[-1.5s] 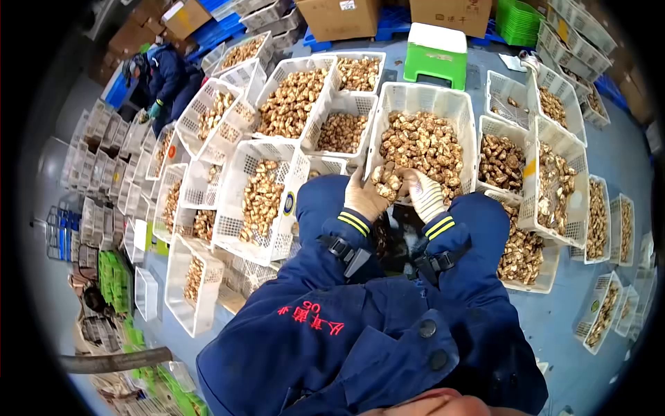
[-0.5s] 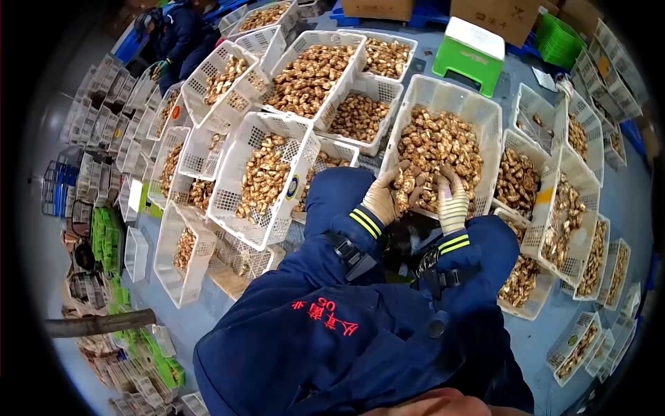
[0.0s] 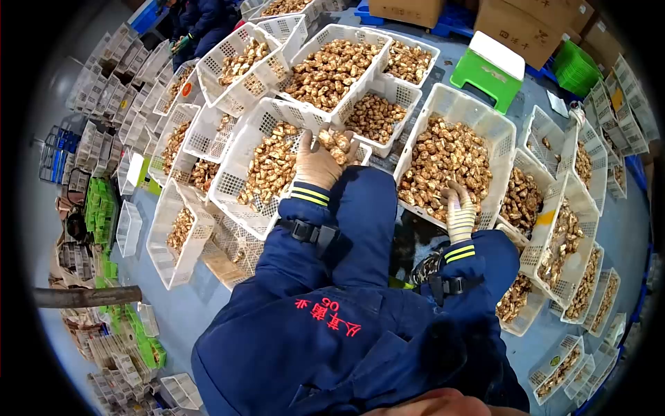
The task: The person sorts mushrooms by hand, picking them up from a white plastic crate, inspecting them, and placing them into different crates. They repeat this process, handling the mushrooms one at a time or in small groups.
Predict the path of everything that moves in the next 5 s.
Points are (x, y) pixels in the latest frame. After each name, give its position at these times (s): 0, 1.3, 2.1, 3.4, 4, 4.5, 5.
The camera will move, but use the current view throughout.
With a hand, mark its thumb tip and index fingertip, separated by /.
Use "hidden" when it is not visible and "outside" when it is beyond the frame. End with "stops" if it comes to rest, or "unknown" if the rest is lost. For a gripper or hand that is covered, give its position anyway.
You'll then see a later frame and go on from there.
left hand: (308, 131)/(331, 123) (235, 172)/(241, 162) (432, 13)/(451, 13) (444, 174)/(445, 173) (451, 179)/(452, 179) (443, 169)/(438, 171) (443, 175)/(442, 175)
right hand: (452, 191)/(450, 183) (570, 240)/(571, 232) (495, 197)/(498, 189) (477, 158)/(472, 157) (474, 160)/(473, 158) (455, 156)/(461, 150) (470, 158)/(466, 158)

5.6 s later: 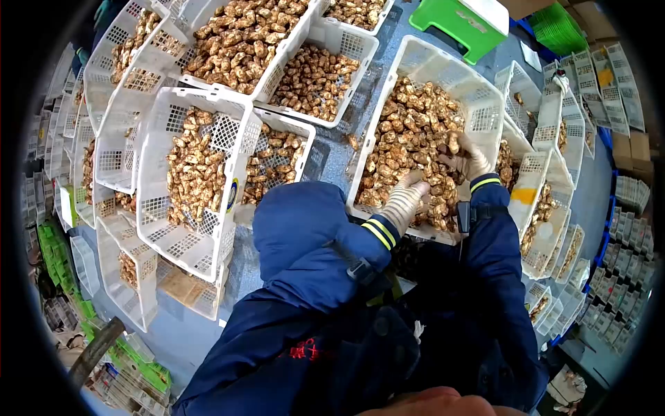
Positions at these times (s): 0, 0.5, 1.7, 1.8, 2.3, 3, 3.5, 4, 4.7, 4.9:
left hand: (426, 184)/(423, 175) (423, 182)/(422, 173) (409, 172)/(410, 164) (409, 172)/(411, 164) (409, 173)/(410, 164) (438, 180)/(434, 170) (441, 184)/(434, 164) (439, 188)/(429, 158) (456, 194)/(435, 167) (447, 188)/(437, 171)
right hand: (457, 137)/(445, 131) (411, 128)/(412, 118) (400, 130)/(408, 115) (399, 128)/(408, 113) (404, 136)/(405, 116) (454, 156)/(454, 142) (468, 186)/(455, 176) (445, 189)/(445, 174) (445, 196)/(453, 172) (445, 197)/(451, 170)

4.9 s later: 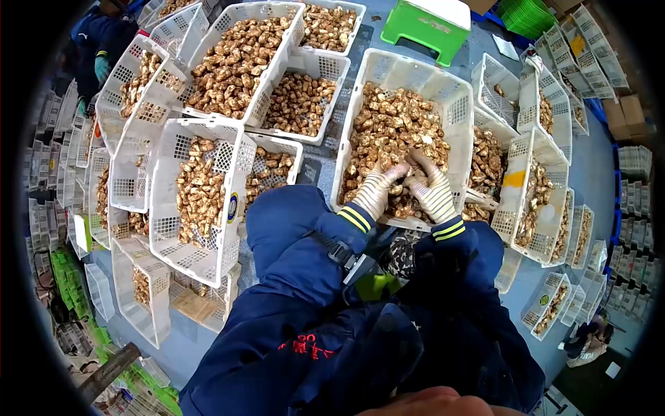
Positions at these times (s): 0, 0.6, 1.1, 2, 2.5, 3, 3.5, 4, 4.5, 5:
plump brown and cream mushroom: (390, 161) (289, 95) (390, 190) (390, 193) (331, 136) (327, 129) (331, 131) (334, 133) (338, 136) (231, 130)
slender brown mushroom: hidden hidden hidden hidden hidden hidden hidden (381, 128) (330, 101) (194, 129)
left hand: (406, 165)/(402, 157) (269, 70)/(288, 73) (387, 157)/(398, 161) (397, 163)/(399, 167) (318, 111)/(327, 113) (313, 104)/(322, 101) (349, 120)/(353, 110) (368, 126)/(374, 119) (312, 99)/(338, 109) (196, 132)/(216, 114)
right hand: (411, 178)/(415, 154) (463, 154)/(426, 153) (461, 158)/(423, 147) (447, 162)/(421, 147) (426, 156)/(425, 148) (387, 134)/(389, 122) (403, 119)/(398, 106) (388, 134)/(386, 111) (378, 140)/(381, 129) (380, 166)/(381, 143)

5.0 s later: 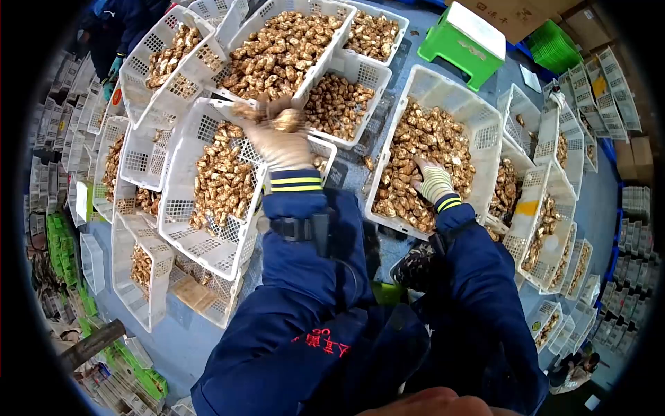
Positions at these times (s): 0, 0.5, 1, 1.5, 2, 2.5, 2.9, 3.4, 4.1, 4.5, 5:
plump brown and cream mushroom: (288, 121) (346, 124) (350, 124) (350, 124) (354, 124) (350, 124) (353, 124) (352, 124) (351, 123) (352, 125) (345, 122)
small white-stemmed mushroom: hidden hidden hidden hidden hidden hidden hidden (410, 171) (514, 216) hidden hidden
left hand: (249, 115)/(275, 101) (329, 97)/(338, 95) (340, 98)/(346, 98) (340, 98)/(347, 96) (341, 96)/(349, 95) (340, 97)/(346, 94) (343, 97)/(349, 96) (342, 97)/(348, 94) (341, 96)/(349, 94) (343, 97)/(349, 94) (334, 96)/(341, 94)
right hand: (414, 180)/(418, 158) (407, 164)/(407, 147) (426, 185)/(426, 171) (408, 170)/(408, 158) (429, 161)/(422, 158) (417, 173)/(414, 168) (397, 186)/(396, 171) (414, 178)/(413, 166) (509, 220)/(514, 210) (454, 186)/(442, 183) (425, 163)/(409, 162)

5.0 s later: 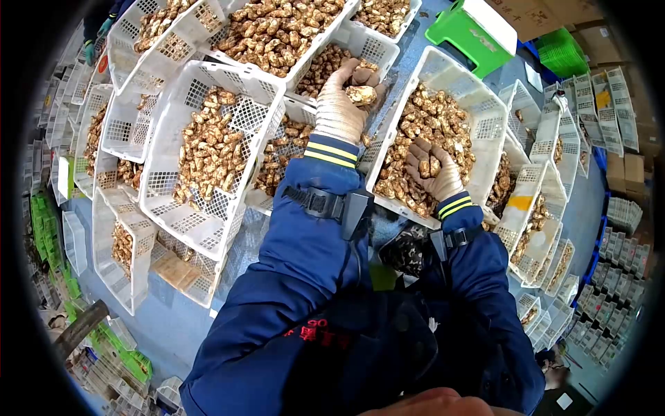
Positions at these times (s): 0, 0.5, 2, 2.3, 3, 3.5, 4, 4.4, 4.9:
small brown and cream mushroom: hidden hidden hidden hidden (401, 171) (409, 170) (407, 164) (404, 155) hidden
left hand: (352, 66)/(359, 64) (349, 66)/(356, 64) (350, 58)/(373, 60) (359, 64)/(372, 65) stops
right hand: (435, 147)/(418, 145) (449, 140)/(424, 145) (426, 153)/(414, 145) (394, 175)/(390, 163) (428, 154)/(404, 153) (419, 158)/(408, 157) (423, 159)/(408, 152) (413, 177)/(409, 149) (417, 171)/(428, 142)

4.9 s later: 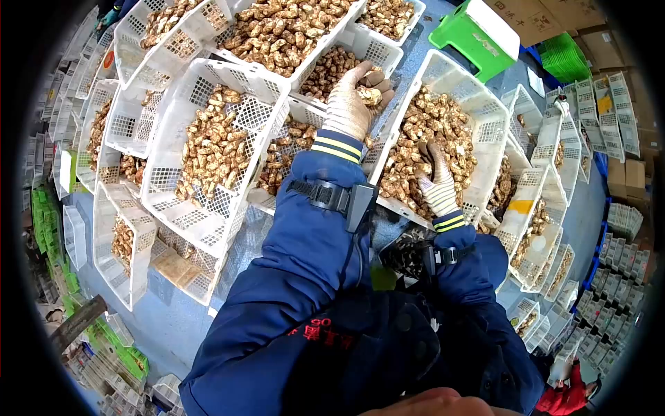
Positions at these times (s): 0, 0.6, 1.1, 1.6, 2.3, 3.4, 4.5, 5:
brown mushroom: hidden (425, 172) (418, 160) (422, 159) (443, 160) hidden hidden hidden
small brown mushroom: hidden hidden hidden hidden hidden hidden (412, 174) (494, 196)
right hand: (418, 171)/(430, 143) (441, 158)/(427, 155) (430, 166)/(425, 155) (434, 166)/(427, 154) (457, 157)/(437, 149) (504, 231)/(509, 227) (409, 190)/(412, 173) (488, 204)/(492, 196)

